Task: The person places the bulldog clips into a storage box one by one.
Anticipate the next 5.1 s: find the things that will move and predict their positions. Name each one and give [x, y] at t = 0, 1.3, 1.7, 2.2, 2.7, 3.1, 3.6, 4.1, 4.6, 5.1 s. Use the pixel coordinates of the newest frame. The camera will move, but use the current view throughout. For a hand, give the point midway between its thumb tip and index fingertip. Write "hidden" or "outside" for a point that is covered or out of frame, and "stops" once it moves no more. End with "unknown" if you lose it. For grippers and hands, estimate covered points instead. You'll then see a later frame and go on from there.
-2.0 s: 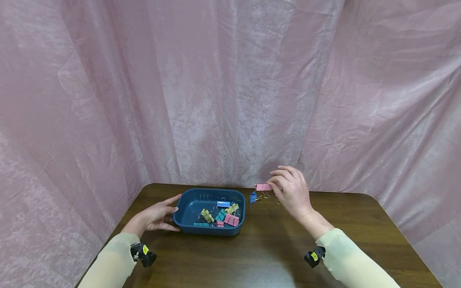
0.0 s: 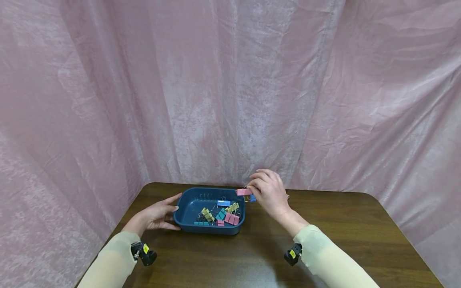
pink binder clip: [244, 192] [233, 201] [231, 205] [227, 223] stops
right hand: [246, 185] [235, 193] [232, 196] [229, 194] [233, 192] [233, 191] [238, 190] [245, 187] [247, 186] [251, 185]

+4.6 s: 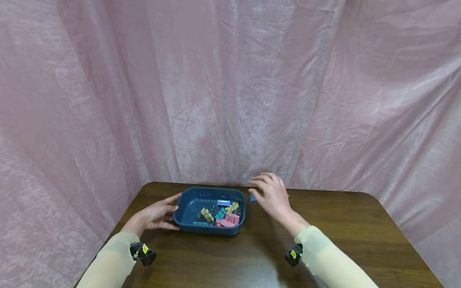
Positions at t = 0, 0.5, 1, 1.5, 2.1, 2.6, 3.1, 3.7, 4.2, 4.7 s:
right hand: [247, 186] [251, 184] [257, 183] [262, 183] [268, 184] [279, 185] [283, 184] [283, 187] [284, 190] [280, 193]

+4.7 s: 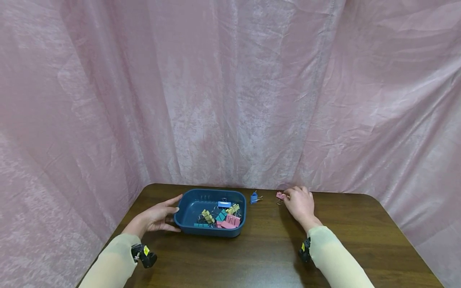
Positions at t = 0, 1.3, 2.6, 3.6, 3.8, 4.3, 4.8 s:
right hand: [281, 195] [280, 197] [284, 194] [285, 190] [284, 188] [282, 186] [281, 184]

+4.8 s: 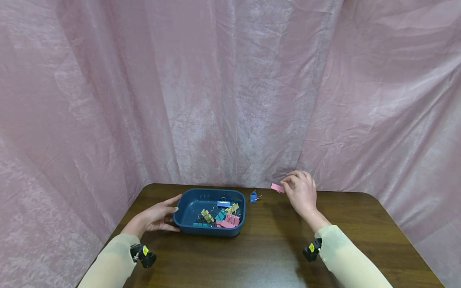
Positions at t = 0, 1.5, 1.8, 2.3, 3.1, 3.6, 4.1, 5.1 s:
pink binder clip: [277, 188] [265, 186] [261, 186] [254, 187] [245, 187] [240, 188] [236, 188] [227, 188]
right hand: [280, 183] [268, 179] [263, 180] [257, 181] [248, 181] [242, 181] [238, 181] [229, 181]

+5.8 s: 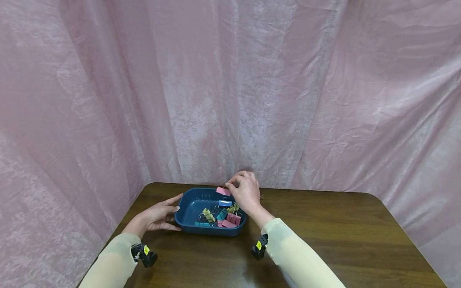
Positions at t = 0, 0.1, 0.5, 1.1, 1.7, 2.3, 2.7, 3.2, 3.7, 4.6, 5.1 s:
pink binder clip: [223, 191] [223, 192] [223, 198] [223, 206] stops
right hand: [225, 184] [224, 185] [221, 183] [227, 180] [227, 180] [228, 180] [231, 178] [237, 176] [242, 175] [255, 175] [261, 176]

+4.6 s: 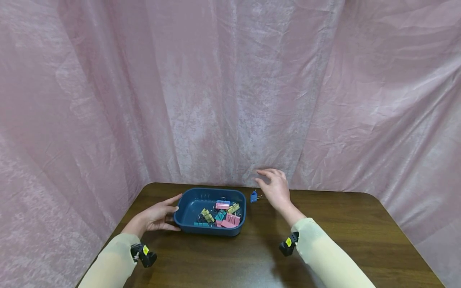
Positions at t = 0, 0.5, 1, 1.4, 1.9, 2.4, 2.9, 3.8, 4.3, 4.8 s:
right hand: [254, 175] [260, 175] [264, 178] [266, 179] [269, 184] [265, 192] [262, 195] [261, 198] [258, 201] [256, 200]

